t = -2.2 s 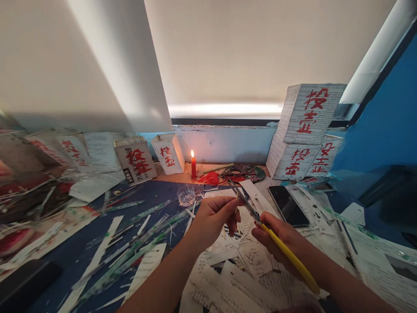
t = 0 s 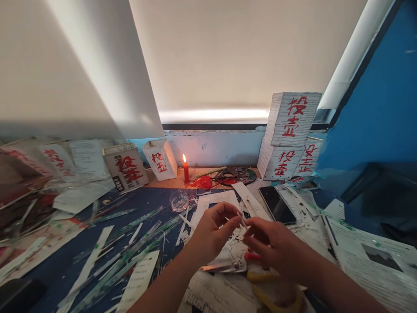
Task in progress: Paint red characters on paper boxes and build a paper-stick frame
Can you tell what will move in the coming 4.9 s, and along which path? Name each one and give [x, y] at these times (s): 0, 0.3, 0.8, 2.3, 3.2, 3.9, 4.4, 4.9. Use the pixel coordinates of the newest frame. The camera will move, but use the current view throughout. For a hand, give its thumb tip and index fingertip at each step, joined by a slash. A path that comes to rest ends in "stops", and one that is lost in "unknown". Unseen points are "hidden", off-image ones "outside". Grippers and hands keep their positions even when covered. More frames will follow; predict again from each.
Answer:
short rolled paper stick: [242, 221] [256, 217] [266, 198] hidden [266, 199] hidden hidden hidden
left hand: [244, 219]/[240, 220] [259, 219]/[254, 221] [292, 243]/[275, 221] [286, 236]/[273, 227] [283, 234]/[271, 225] [283, 234]/[271, 224] [282, 235]/[272, 226] [283, 238]/[272, 230]
right hand: [244, 244]/[242, 240] [255, 224]/[254, 238] [264, 199]/[264, 199] [261, 200]/[261, 206] [264, 200]/[261, 196] [256, 204]/[257, 199] [256, 205]/[255, 199] [253, 204]/[253, 198]

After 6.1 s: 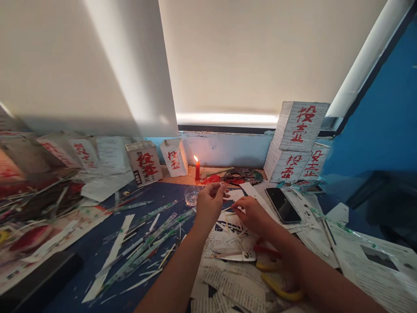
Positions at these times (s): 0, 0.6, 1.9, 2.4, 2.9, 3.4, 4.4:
partial paper-stick frame: [231, 209] [230, 216] [250, 199] stops
left hand: [227, 183]/[228, 186] [233, 188]/[233, 190] [245, 198]/[246, 197] [245, 197]/[242, 193] [247, 200]/[244, 193] stops
right hand: [235, 209]/[231, 209] [238, 207]/[237, 208] [260, 198]/[259, 197] [258, 200]/[258, 198] [258, 201]/[257, 196] [259, 200]/[255, 192] [258, 199]/[256, 193]

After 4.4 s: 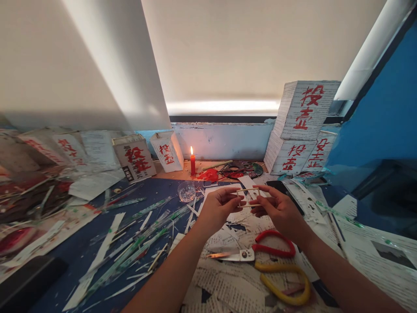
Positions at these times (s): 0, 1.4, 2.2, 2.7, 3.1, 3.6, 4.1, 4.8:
partial paper-stick frame: [248, 197] [241, 200] [236, 198] [219, 193] [220, 187] [242, 201] [224, 181] [214, 181]
short rolled paper stick: [257, 194] [261, 198] [251, 200] hidden hidden hidden hidden hidden
left hand: [245, 199]/[241, 190] [239, 199]/[237, 194] [230, 189]/[230, 196] [215, 178]/[215, 184] [220, 183]/[220, 189] [248, 200]/[245, 206] [230, 185]/[223, 196] [229, 185]/[225, 189]
right hand: [257, 196]/[254, 189] [259, 194]/[261, 195] [252, 202]/[249, 204] [232, 214]/[223, 213] [233, 203]/[232, 205] [252, 203]/[250, 203] [288, 195]/[284, 194] [268, 203]/[266, 199]

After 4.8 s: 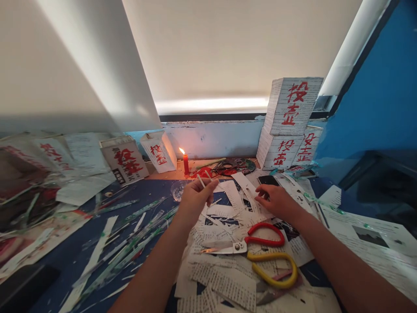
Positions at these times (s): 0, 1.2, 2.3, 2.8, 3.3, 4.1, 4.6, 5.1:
partial paper-stick frame: [205, 179] [228, 196] [228, 196] [217, 186] [220, 190] [235, 205] [230, 204] [230, 207]
short rolled paper stick: hidden [254, 186] [249, 187] [260, 190] [259, 176] [208, 153] [183, 151] [183, 151]
left hand: [219, 182]/[215, 186] [241, 200]/[236, 205] [241, 201]/[237, 207] [230, 189]/[227, 196] [233, 192]/[229, 198] [235, 208]/[235, 213] [230, 207]/[232, 211] [230, 207]/[232, 212]
right hand: [258, 197]/[256, 194] [251, 186]/[250, 186] [250, 178]/[245, 194] [260, 172]/[260, 191] [263, 174]/[263, 173] [209, 156]/[209, 155] [186, 155]/[188, 151] unknown

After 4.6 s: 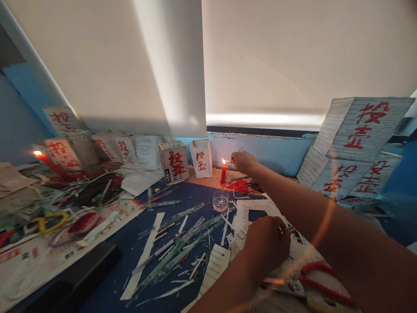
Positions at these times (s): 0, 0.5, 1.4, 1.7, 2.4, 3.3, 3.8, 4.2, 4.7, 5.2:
partial paper-stick frame: [287, 230] [287, 232] [284, 229] [284, 230] [284, 230] [283, 231] [288, 230] [292, 222] [300, 222] [305, 226]
short rolled paper stick: [229, 161] [229, 161] [229, 161] [228, 161] hidden hidden [239, 157] [309, 197] [317, 216] [312, 218]
left hand: [289, 234]/[288, 237] [289, 234]/[289, 239] [286, 232]/[289, 237] [286, 232]/[289, 236] [288, 233]/[290, 242] [290, 230]/[292, 243] [293, 235]/[291, 240] [294, 223]/[289, 233] [304, 222]/[298, 231] [307, 226]/[304, 232]

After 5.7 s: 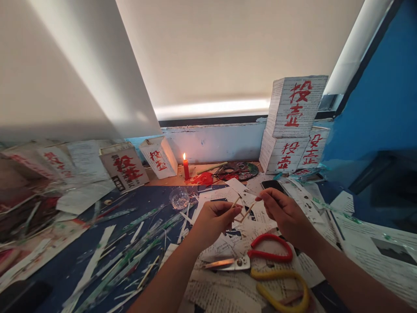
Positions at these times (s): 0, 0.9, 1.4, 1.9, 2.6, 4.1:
partial paper-stick frame: [243, 209] [238, 201] [239, 201] [232, 197] [237, 202] [246, 210]
short rolled paper stick: [251, 196] [253, 198] [255, 195] [256, 195] [243, 206] [261, 187]
left hand: [242, 209]/[243, 215] [236, 206]/[238, 209] [236, 206]/[239, 207] [233, 201]/[233, 207] [240, 203]/[240, 212] [245, 209]/[245, 218]
right hand: [263, 196]/[257, 202] [262, 199]/[259, 202] [264, 199]/[259, 200] [264, 198]/[261, 197] [245, 213]/[241, 210] [265, 195]/[262, 197]

